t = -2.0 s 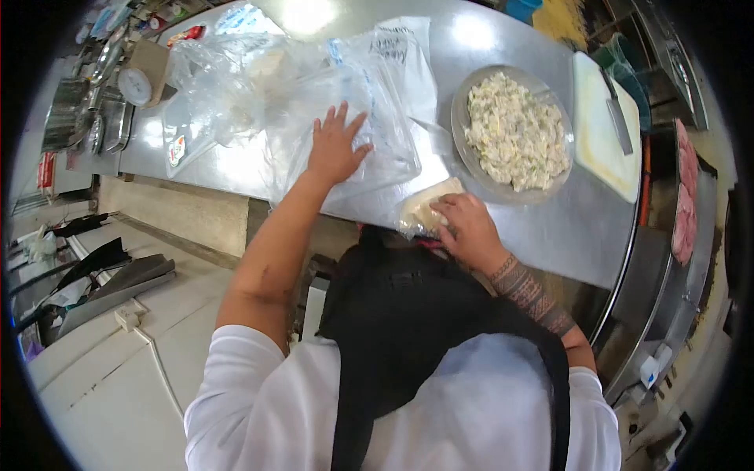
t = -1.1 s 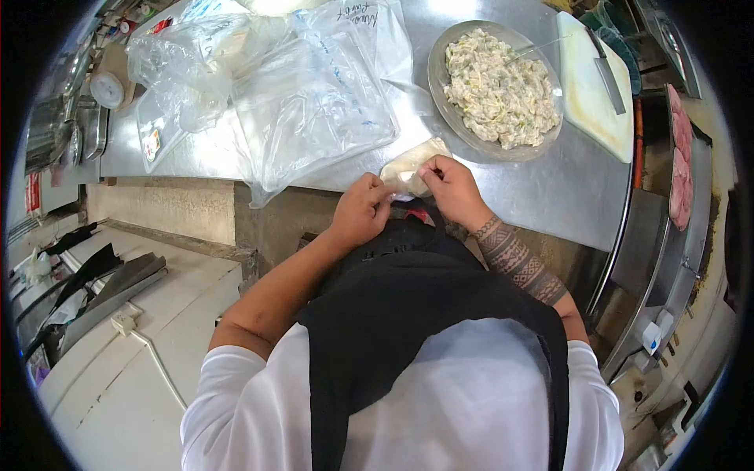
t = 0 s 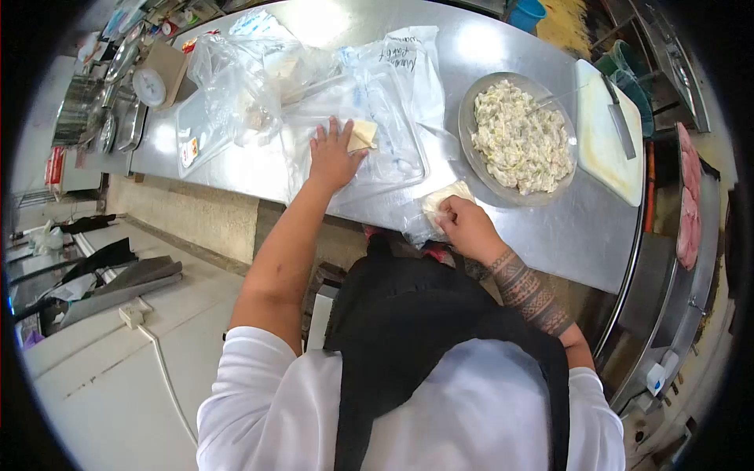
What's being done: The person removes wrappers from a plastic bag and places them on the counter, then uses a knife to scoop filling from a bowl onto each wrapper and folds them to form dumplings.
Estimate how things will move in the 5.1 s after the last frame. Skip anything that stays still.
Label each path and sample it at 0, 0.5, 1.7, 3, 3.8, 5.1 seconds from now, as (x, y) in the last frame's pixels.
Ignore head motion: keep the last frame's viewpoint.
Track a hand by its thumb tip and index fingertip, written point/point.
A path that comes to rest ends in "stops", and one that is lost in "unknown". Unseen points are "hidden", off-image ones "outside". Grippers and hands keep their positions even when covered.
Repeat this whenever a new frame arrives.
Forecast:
stack of dumpling wrappers: (447, 203) (461, 197) (461, 221) (449, 213) (386, 218) (444, 204)
small clear plastic wrapper bag: (432, 215) (424, 218) (457, 222) (449, 213) (447, 207) (429, 213)
large clear plastic sheet with blue print: (356, 135) (366, 140) (373, 141) (373, 141) (373, 141) (370, 127)
left hand: (361, 152)/(347, 122) (380, 122)/(378, 90) (427, 224)/(429, 233) (446, 217)/(436, 227) (387, 229)/(384, 220) (362, 110)/(370, 119)
right hand: (440, 218)/(445, 211) (415, 168)/(422, 160) (492, 214)/(491, 196) (477, 208)/(473, 213) (483, 198)/(482, 205) (434, 225)/(446, 215)

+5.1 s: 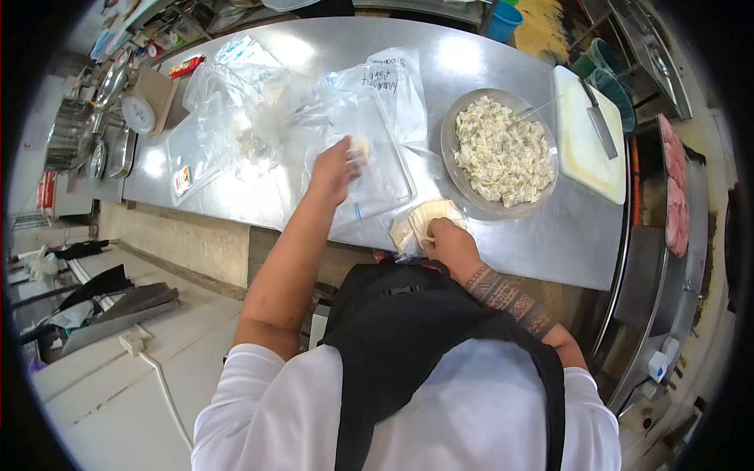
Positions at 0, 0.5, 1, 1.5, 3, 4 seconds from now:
large clear plastic sheet with blue print: (357, 153) (356, 157) (340, 170) (329, 171) (346, 162) (345, 170)
left hand: (348, 137)/(356, 145) (368, 158)/(370, 150) (267, 220)/(269, 223) (257, 235)/(249, 227) (318, 147)/(307, 124) (321, 192)/(312, 183)
right hand: (423, 244)/(434, 233) (426, 240)/(436, 237) (376, 158)/(365, 131) (376, 174)/(370, 136) (379, 154)/(372, 126) (435, 240)/(442, 235)

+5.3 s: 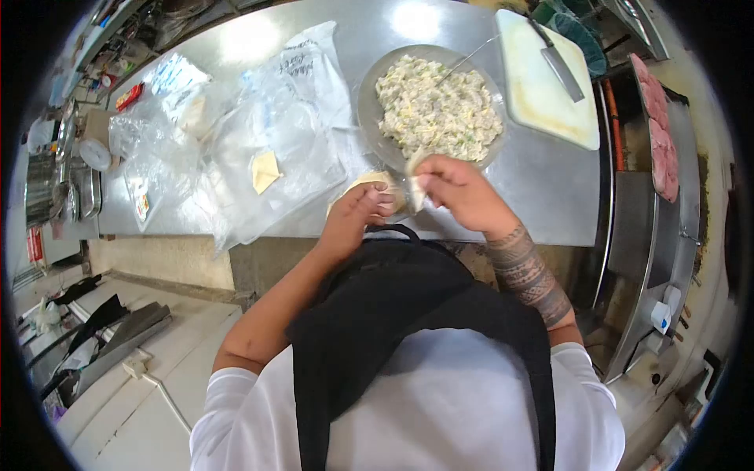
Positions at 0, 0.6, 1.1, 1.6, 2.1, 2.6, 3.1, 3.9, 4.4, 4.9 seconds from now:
metal table knife: (467, 58) (465, 84) (475, 154) (458, 173) (439, 204) (447, 178) (438, 192) (353, 227) (415, 151) (408, 171)
pale dumpling wrapper: (416, 180) (377, 194) (385, 196) (397, 195) (397, 193) (406, 192) (391, 190) (331, 226) (262, 195) (201, 206)
left hand: (372, 192)/(384, 189) (385, 190)/(392, 184) (381, 179)/(387, 180) (383, 177)/(392, 174) (376, 179)/(393, 174) (387, 173)/(404, 169) (363, 178)/(391, 170) (351, 252)/(349, 218) (280, 191)/(284, 198) (222, 191)/(219, 207)
right hand: (420, 181)/(416, 186) (486, 78)/(478, 74) (511, 167)/(494, 152) (487, 189)/(467, 174) (480, 219)/(455, 203) (472, 188)/(452, 174) (488, 217)/(460, 195) (420, 213)/(382, 212) (446, 169)/(425, 144) (417, 188)/(412, 172)

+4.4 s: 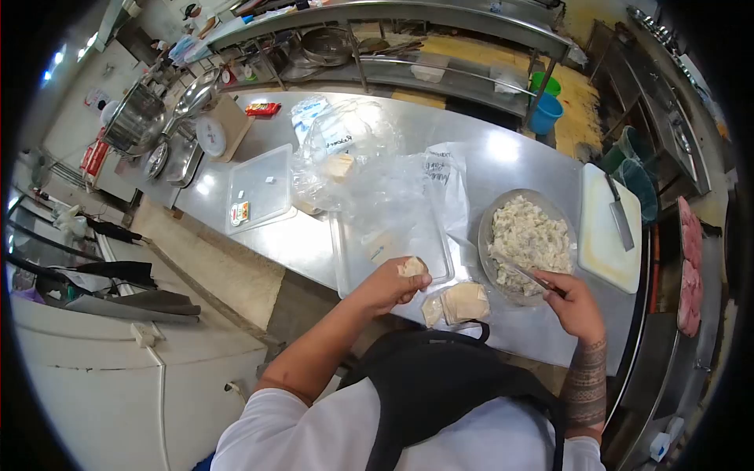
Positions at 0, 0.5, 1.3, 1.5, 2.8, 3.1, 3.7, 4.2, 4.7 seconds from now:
large clear plastic sheet with blue print: (383, 218) (393, 238) (397, 235) (397, 235) (397, 235) (397, 235) (397, 235) (391, 236) (390, 238)
metal table knife: (530, 276) (511, 288) (446, 244) (453, 253) (458, 259) (490, 270) (481, 270) (464, 288) (456, 290)
pale dumpling wrapper: (412, 268) (344, 251) (363, 261) (411, 253) (445, 268) stops
left hand: (427, 272)/(425, 278) (367, 249)/(359, 260) (371, 272)/(365, 251) (415, 266)/(415, 243) (442, 272)/(443, 256) (435, 249)/(430, 227) (344, 318)/(347, 319) (333, 226)/(323, 220) (380, 229)/(379, 201)
right hand: (545, 292)/(537, 272) (513, 302)/(511, 290) (468, 256)/(458, 246) (473, 268)/(462, 252) (470, 281)/(472, 264) (480, 279)/(486, 259) (483, 292)/(482, 290) (473, 307)/(477, 305) (462, 314)/(473, 305)

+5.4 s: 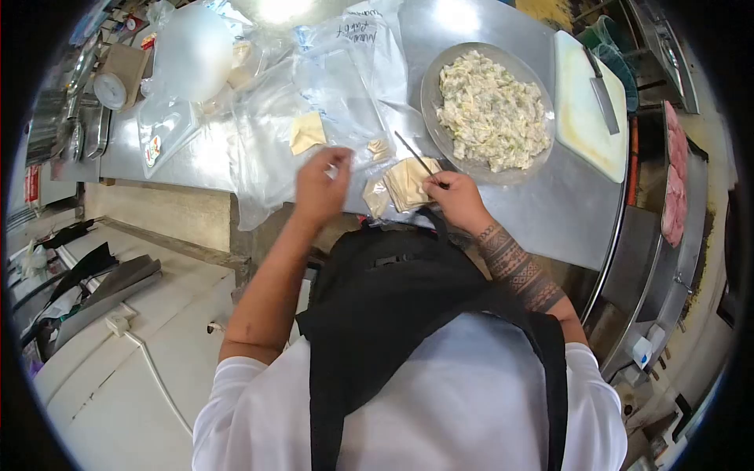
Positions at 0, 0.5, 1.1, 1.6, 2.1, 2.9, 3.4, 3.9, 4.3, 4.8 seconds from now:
metal table knife: (421, 161) (448, 173) (493, 172) (480, 152) (487, 163) (503, 179) (507, 172) (526, 180) (511, 200) (488, 198)
pale dumpling wrapper: hidden (441, 187) (437, 193) (425, 185) (435, 177) (431, 178) (434, 184) (446, 189) (462, 194) (446, 180)
left hand: (347, 159)/(347, 155) (425, 178)/(434, 179) (445, 182)/(447, 172) (419, 164)/(427, 165) (426, 154)/(434, 156) (413, 155)/(431, 157) (421, 166)/(434, 164) (434, 170)/(444, 166) (450, 173)/(462, 174) (425, 160)/(451, 159)
right hand: (426, 185)/(427, 189) (449, 186)/(447, 186) (517, 196)/(511, 177) (497, 178)/(491, 157) (504, 189)/(496, 169) (534, 203)/(521, 184) (534, 194)/(518, 179) (556, 198)/(541, 184) (536, 219)/(521, 202) (522, 230)/(507, 205)

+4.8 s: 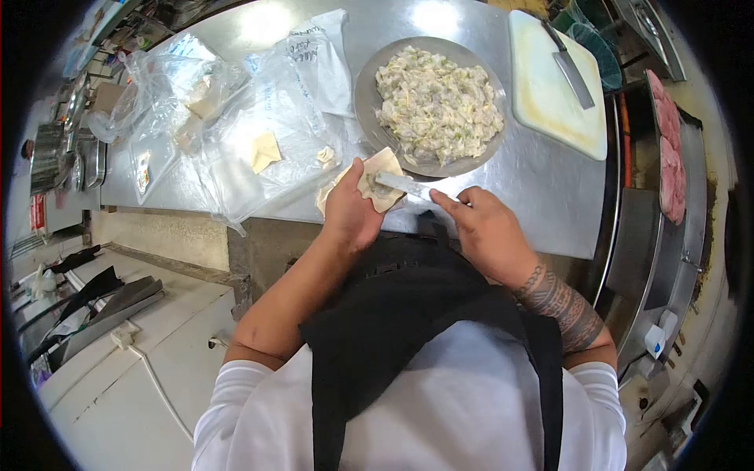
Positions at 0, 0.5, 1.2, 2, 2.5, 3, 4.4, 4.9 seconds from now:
metal table knife: (416, 190) (365, 161) (424, 152) (427, 120) (290, 41) (301, 36) (352, 177) (353, 173)
pale dumpling wrapper: (382, 179) (328, 145) (232, 154) (272, 78) (276, 77) (283, 69) stops
left hand: (356, 162)/(385, 158) (320, 158)/(328, 135) (249, 144)/(251, 151) (275, 86)/(270, 72) (278, 85)/(272, 70) (287, 78)/(282, 64) (236, 135)/(223, 116) (291, 210)/(292, 195)
right hand: (462, 219)/(437, 194) (424, 184)/(387, 165) (443, 165)/(424, 144) (423, 154)/(424, 145) (282, 57)/(293, 58) (294, 55)/(302, 56) (363, 202)/(371, 195) (366, 191)/(371, 189)

